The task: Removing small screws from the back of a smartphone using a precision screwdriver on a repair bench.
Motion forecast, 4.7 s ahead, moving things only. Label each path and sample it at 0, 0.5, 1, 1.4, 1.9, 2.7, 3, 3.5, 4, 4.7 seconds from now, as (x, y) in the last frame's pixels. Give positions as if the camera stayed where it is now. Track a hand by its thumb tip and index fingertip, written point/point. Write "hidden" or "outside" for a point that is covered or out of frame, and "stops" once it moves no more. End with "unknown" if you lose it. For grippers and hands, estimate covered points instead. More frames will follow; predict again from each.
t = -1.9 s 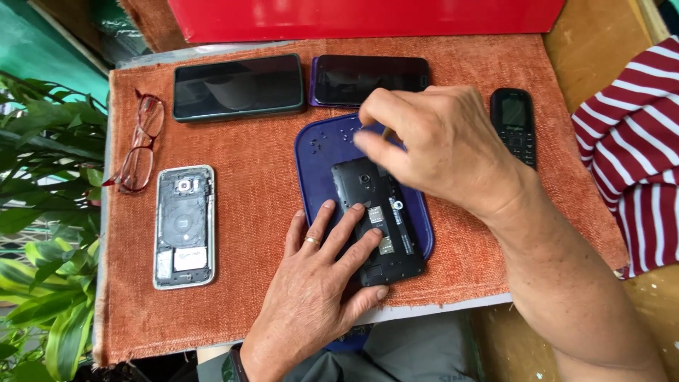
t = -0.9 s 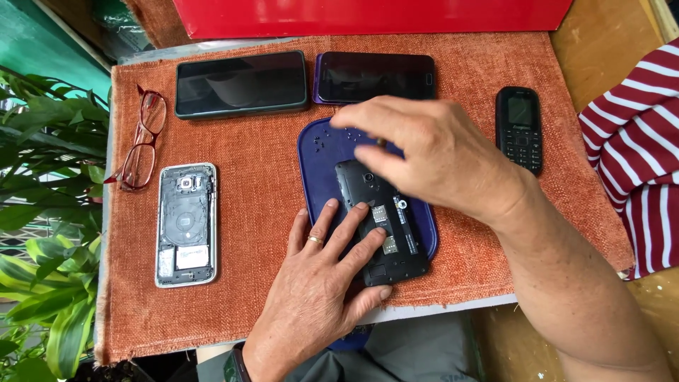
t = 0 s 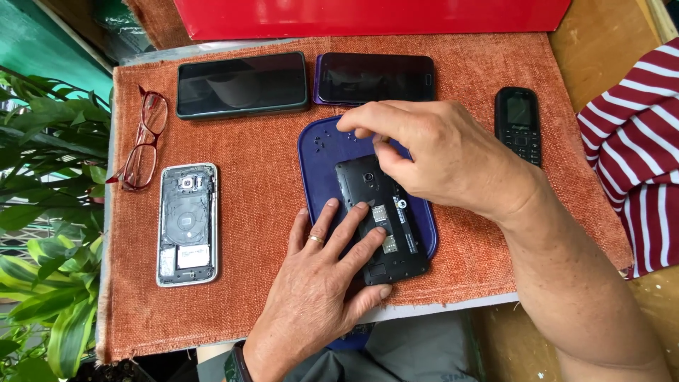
brass precision screwdriver: (383, 139) (394, 127) (385, 139) (385, 137) (387, 132) (389, 128) (389, 129) stops
right hand: (383, 142)/(341, 127) (374, 125)/(366, 105) (381, 145)/(340, 123) (384, 139)/(342, 115) (365, 131)/(351, 98) (371, 134)/(346, 108) (381, 132)/(345, 106) (362, 133)/(359, 101) (373, 130)/(349, 107) (376, 134)/(343, 112)

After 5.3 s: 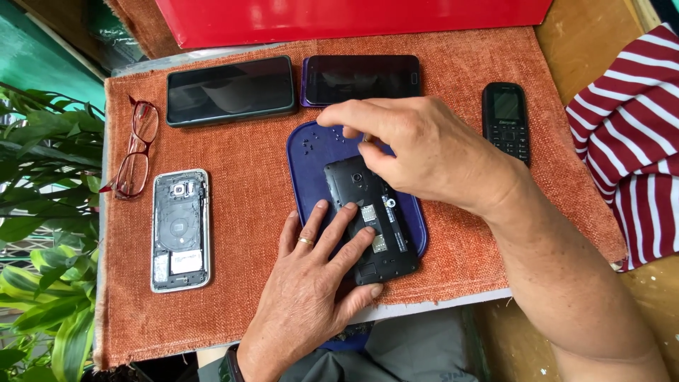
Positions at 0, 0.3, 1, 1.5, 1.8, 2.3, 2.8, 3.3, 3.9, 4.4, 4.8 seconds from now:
right hand: (367, 142)/(320, 118) (364, 137)/(322, 116) (356, 128)/(337, 106) (369, 145)/(319, 125) (364, 143)/(316, 127) (362, 123)/(339, 106) (356, 129)/(337, 106) (343, 144)/(339, 101) (370, 137)/(319, 112) (347, 133)/(328, 112) (357, 126)/(333, 110)

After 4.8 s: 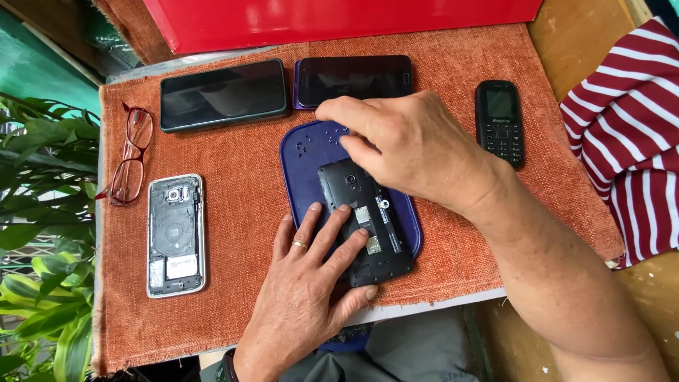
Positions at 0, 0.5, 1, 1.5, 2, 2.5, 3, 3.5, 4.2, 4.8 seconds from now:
right hand: (347, 128)/(322, 112) (353, 156)/(327, 75) (352, 124)/(356, 128) (342, 144)/(356, 119) (351, 140)/(311, 116) (353, 133)/(318, 102) (344, 131)/(324, 101) (345, 129)/(312, 99) (352, 129)/(315, 105) (345, 131)/(314, 103)

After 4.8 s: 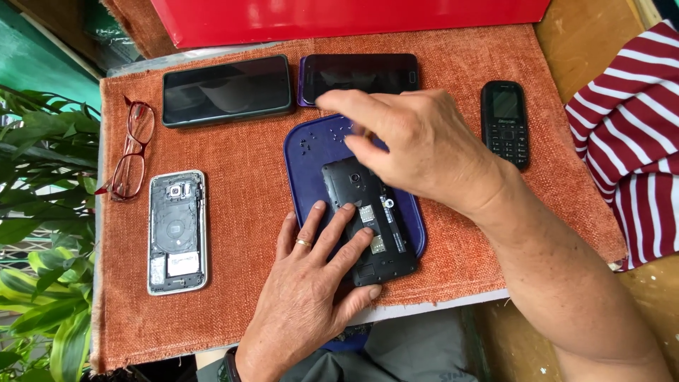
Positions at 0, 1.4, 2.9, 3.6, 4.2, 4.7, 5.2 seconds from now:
right hand: (351, 128)/(321, 99) (355, 128)/(321, 108) (342, 150)/(315, 95) (338, 145)/(320, 89) (338, 129)/(331, 92) (344, 127)/(323, 91) (373, 141)/(308, 117)

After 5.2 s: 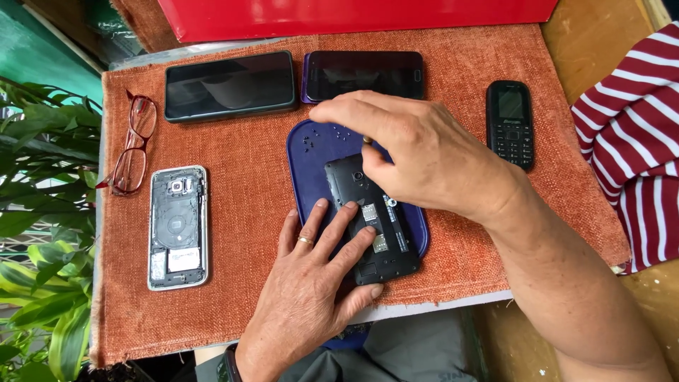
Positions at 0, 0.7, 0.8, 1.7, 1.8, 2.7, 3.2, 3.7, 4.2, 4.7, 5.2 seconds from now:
brass precision screwdriver: (367, 140) (368, 136) (371, 134) (371, 135) (367, 143) (368, 141) (376, 130) (367, 129) (368, 126) (362, 134) (363, 123)
right hand: (378, 140)/(313, 113) (362, 130)/(319, 103) (350, 128)/(333, 101) (345, 130)/(331, 96) (351, 146)/(314, 91) (348, 135)/(320, 102) (358, 121)/(378, 138) (370, 127)/(328, 113) (343, 120)/(341, 114) (353, 137)/(318, 125) (351, 126)/(328, 109)

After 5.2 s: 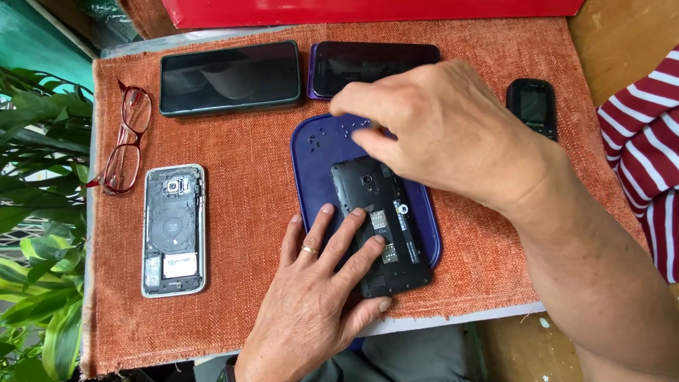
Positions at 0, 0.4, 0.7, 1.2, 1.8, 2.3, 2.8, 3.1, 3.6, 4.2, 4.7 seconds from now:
brass precision screwdriver: (377, 125) (375, 137) (376, 138) (377, 149) (383, 145) (387, 140) (390, 136) (388, 135) (385, 133) (391, 137) (385, 133)
right hand: (362, 128)/(338, 109) (370, 139)/(319, 115) (372, 138)/(316, 109) (359, 156)/(322, 122) (392, 145)/(329, 122) (363, 133)/(337, 118) (369, 157)/(368, 101) (384, 104)/(389, 131) (379, 127)/(337, 113) (372, 154)/(353, 84) (392, 132)/(339, 105)

